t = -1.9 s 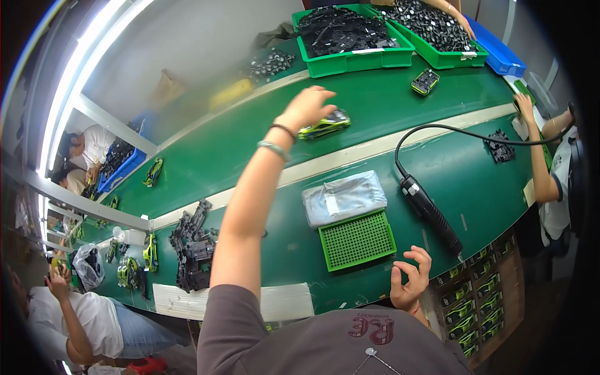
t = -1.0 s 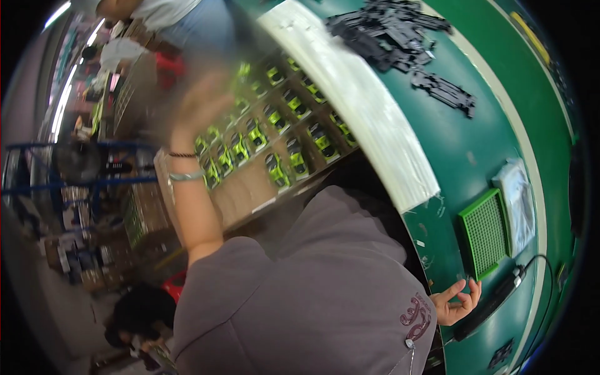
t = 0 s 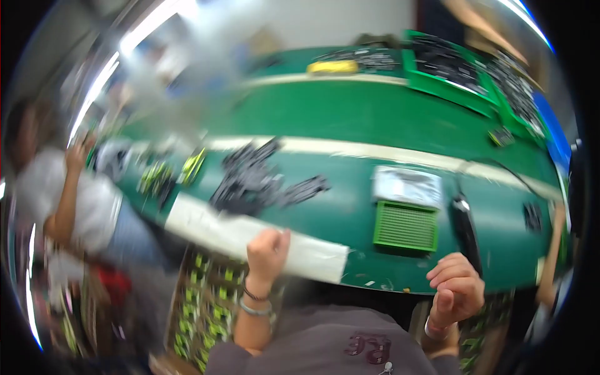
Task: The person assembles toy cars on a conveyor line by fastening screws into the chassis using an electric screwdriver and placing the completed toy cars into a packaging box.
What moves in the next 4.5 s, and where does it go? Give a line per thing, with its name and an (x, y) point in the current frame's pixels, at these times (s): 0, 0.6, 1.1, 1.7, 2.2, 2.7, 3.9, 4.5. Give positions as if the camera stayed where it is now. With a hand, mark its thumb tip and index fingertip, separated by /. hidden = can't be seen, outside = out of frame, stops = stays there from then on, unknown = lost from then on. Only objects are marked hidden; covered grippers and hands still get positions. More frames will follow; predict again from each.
left hand: (285, 232)/(274, 246) (315, 230)/(302, 238) (318, 229)/(304, 237) (317, 231)/(305, 239) (316, 232)/(303, 241) (313, 235)/(300, 243) unknown
right hand: (440, 299)/(444, 287) outside outside outside (377, 370)/(419, 359) (395, 329)/(432, 327) (416, 257)/(447, 280) (376, 234)/(411, 260)

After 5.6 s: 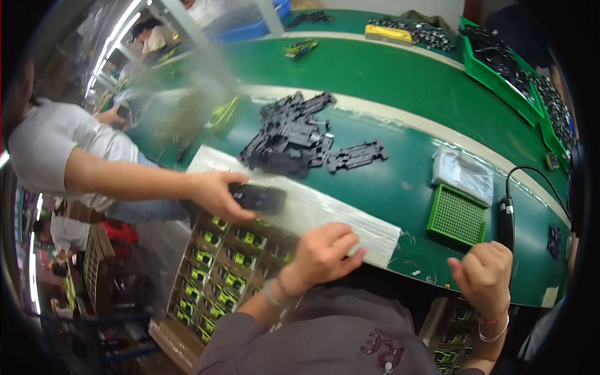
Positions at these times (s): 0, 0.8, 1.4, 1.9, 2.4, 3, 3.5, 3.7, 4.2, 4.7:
lime green and black toy car: (259, 198) (306, 189) (481, 172) (479, 177) (481, 176) (485, 178) (471, 94) (481, 151) (493, 184) (483, 179)
black toy car chassis plate: hidden hidden (474, 169) (473, 176) (475, 176) (479, 178) (473, 157) (470, 148) (485, 182) (476, 179)
black electric screwdriver: (506, 225) (506, 225) (505, 233) (534, 225) (542, 228) (544, 233) (543, 234) (542, 236) (545, 245) (554, 168)
left hand: (363, 245)/(354, 242) (293, 203)/(302, 171) (465, 180)/(471, 152) (460, 186)/(470, 154) (464, 187)/(474, 157) (467, 187)/(479, 156) (465, 60)/(476, 67) (493, 125)/(496, 137) (474, 191)/(489, 172) (465, 190)/(480, 172)
right hand: (458, 258)/(474, 271) (502, 248)/(521, 241) (497, 246)/(514, 220) (526, 230)/(549, 207) (528, 232)/(535, 215) (539, 242)/(535, 218) (535, 249)/(530, 219) (534, 249)/(529, 219) (537, 265)/(526, 227) (554, 201)/(528, 158)

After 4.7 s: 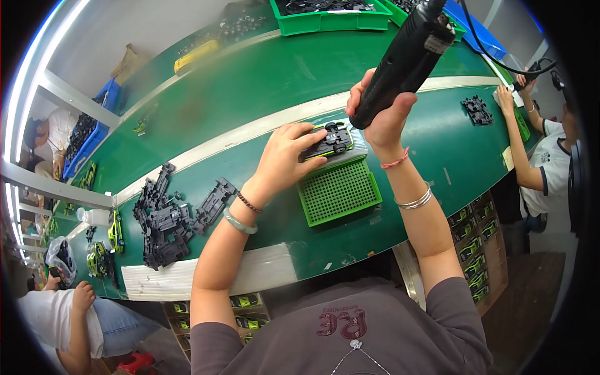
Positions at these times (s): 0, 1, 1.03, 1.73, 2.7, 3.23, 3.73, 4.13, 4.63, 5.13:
lime green and black toy car: (325, 142) hidden hidden (324, 143) (306, 152) (303, 153) (304, 150) (310, 143) (317, 143) (317, 143)
black toy car chassis plate: (325, 141) hidden hidden (324, 142) (305, 152) (303, 153) (304, 149) (309, 142) (317, 142) (318, 142)
black electric screwdriver: (400, 67) (381, 69) (381, 69) (416, 71) (320, 70) (306, 70) (333, 62) (431, 72) (431, 116) (385, 123)
right hand: (421, 105)/(362, 81) (385, 93)/(344, 93) (385, 94)/(344, 93) (439, 100)/(364, 85) (310, 107)/(273, 110) (285, 106)/(265, 117) (325, 91)/(277, 102) (462, 109)/(354, 87) (446, 132)/(407, 129) (389, 137)/(409, 134)

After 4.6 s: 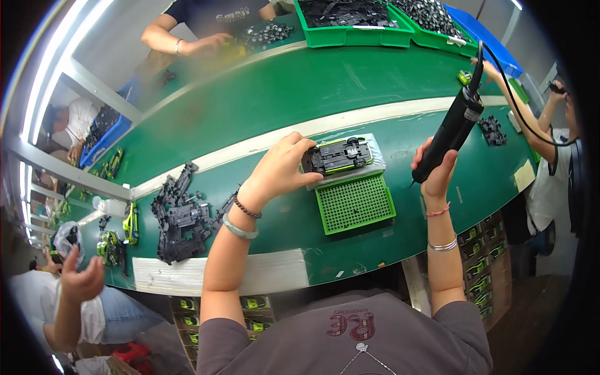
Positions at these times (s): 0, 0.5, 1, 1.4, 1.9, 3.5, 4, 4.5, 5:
black toy car chassis plate: (338, 156) (339, 156) (344, 156) (349, 155) (348, 155) (301, 171) (271, 233) stops
black electric screwdriver: (447, 137) (405, 140) (405, 149) stops
left hand: (318, 181)/(312, 147) (322, 179)/(316, 145) (339, 177)/(329, 139) (348, 173)/(339, 141) (347, 171)/(339, 141) (297, 190)/(288, 156) (280, 222)/(266, 184) (315, 181)/(318, 141) (330, 180)/(328, 138)
right hand: (459, 154)/(424, 149) (406, 155)/(425, 154) (363, 149)/(368, 132) (360, 143)/(373, 146) (353, 139)/(365, 142) (371, 125)/(371, 125) (395, 153)/(396, 153) (400, 155)/(402, 156) (397, 155)/(400, 157)

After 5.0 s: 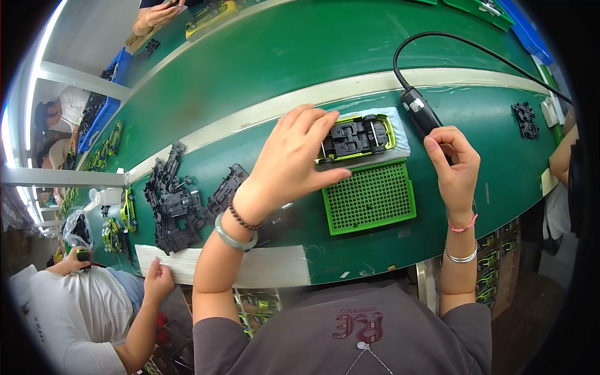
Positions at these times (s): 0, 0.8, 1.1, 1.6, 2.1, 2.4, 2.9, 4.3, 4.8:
lime green and black toy car: (351, 139) (161, 210) hidden hidden hidden hidden hidden hidden hidden
black toy car chassis plate: (273, 223) (273, 223) (273, 223) (273, 223) (273, 223) (280, 218) (189, 200) (198, 205) (198, 205)
lime green and black toy car: hidden hidden hidden hidden (243, 49) (243, 49) (243, 49) (267, 37) (273, 34)
left hand: (340, 165)/(339, 113) (179, 217)/(155, 198) (130, 234)/(131, 236) (156, 262)/(155, 259) (231, 256)/(217, 247) (277, 237)/(267, 227) (196, 203)/(181, 191) (267, 55)/(259, 40) (279, 49)/(265, 37)
right hand: (428, 140)/(431, 143) (442, 132)/(440, 132) (447, 126)/(443, 126) (455, 118)/(451, 116) (457, 115)/(453, 113) (459, 116)/(457, 114) (438, 147)/(451, 127) (447, 136)/(455, 116) (446, 135)/(456, 116)

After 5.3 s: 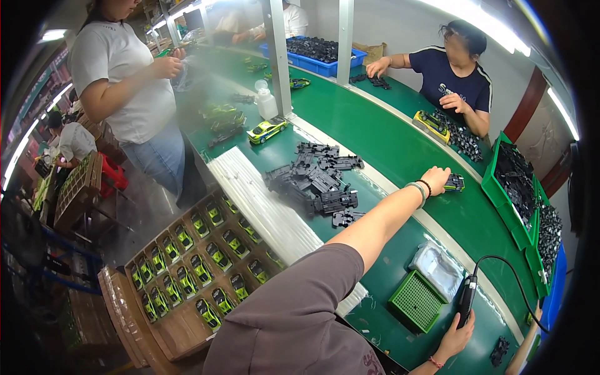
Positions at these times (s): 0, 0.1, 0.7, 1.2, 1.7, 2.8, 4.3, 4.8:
black electric screwdriver: (467, 302) (467, 305) (477, 300) (504, 316) (500, 313) (482, 336) (497, 295) (472, 273)
lime green and black toy car: (449, 183) (453, 185) (447, 266) (445, 270) (443, 271) (443, 264) stops
left hand: (443, 192)/(446, 177) (445, 193)/(448, 178) (429, 267)/(448, 258) (428, 273)/(446, 263) (427, 273)/(445, 262) (430, 310)/(434, 304) (443, 294)/(451, 287) (455, 315)/(497, 257)
right hand: (461, 315)/(474, 311) (461, 316)/(473, 311) (456, 317)/(471, 317) (473, 336)/(483, 323) (470, 354)/(469, 319) (467, 366)/(474, 331) (484, 365)/(495, 300) (490, 329)/(463, 289)

